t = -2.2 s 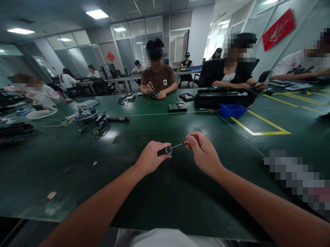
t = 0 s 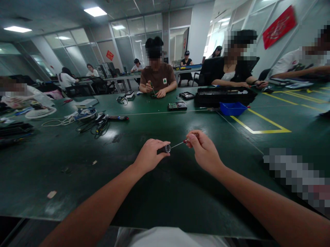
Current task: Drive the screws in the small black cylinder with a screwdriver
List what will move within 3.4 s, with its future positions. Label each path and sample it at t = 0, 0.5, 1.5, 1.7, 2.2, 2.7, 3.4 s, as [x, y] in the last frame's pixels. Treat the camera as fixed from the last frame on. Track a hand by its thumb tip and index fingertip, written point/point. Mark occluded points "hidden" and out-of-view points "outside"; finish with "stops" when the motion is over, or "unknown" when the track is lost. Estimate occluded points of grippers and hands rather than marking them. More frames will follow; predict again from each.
small round metal insert: [168, 148] [168, 148] [168, 149] [168, 150] [168, 150] [170, 151] [178, 166]
left hand: [168, 154]/[171, 143] [167, 153]/[170, 142] [168, 155]/[170, 144] [168, 155]/[170, 144] [168, 156]/[170, 145] [168, 155]/[170, 145] [172, 156]/[171, 152]

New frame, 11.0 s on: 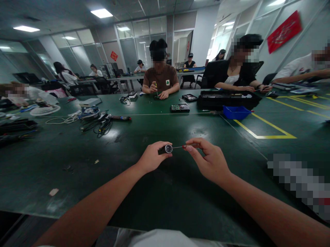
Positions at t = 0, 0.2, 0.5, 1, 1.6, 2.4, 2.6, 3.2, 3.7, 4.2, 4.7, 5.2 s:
right hand: [187, 146]/[185, 143] [188, 146]/[185, 143] [187, 149]/[184, 146] [185, 154]/[180, 151] [186, 149]/[182, 145] [185, 146]/[186, 144] [188, 144]/[186, 148] [191, 144]/[187, 137] [188, 145]/[185, 141] [188, 144]/[185, 144] [186, 147]/[185, 144] [187, 146]/[186, 148]

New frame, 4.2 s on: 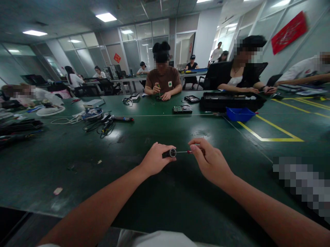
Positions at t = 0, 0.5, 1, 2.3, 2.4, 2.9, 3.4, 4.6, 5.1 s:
red-handled screwdriver: [190, 152] [189, 151] [189, 150] [189, 150] [189, 150] [189, 151] [188, 151] [193, 144] [192, 145]
right hand: [192, 146]/[189, 145] [189, 148]/[188, 145] [191, 148]/[190, 149] [190, 147]/[189, 150] [191, 148]/[188, 146] [191, 149]/[185, 142] [191, 149]/[186, 142] [197, 138]/[194, 140] [195, 139]/[192, 141]

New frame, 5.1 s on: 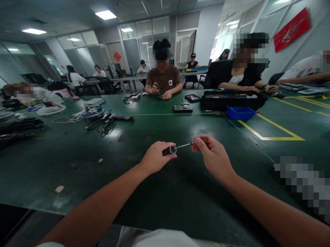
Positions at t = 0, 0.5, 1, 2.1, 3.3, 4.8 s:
right hand: [196, 138]/[193, 140] [195, 138]/[192, 141] [194, 141]/[190, 146] [196, 143]/[191, 143] [192, 143]/[189, 144] [194, 147]/[192, 146]

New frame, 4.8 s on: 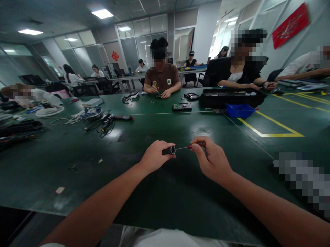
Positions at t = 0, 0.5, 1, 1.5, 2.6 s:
small black cylinder: [168, 151] [168, 151] [169, 152] [164, 144] [166, 162]
small round metal insert: [173, 150] [174, 151] [176, 154] [172, 172] hidden
left hand: [175, 157]/[176, 146] [175, 158]/[176, 147] [175, 158]/[176, 148] [171, 146]/[170, 138] [173, 171]/[173, 165]

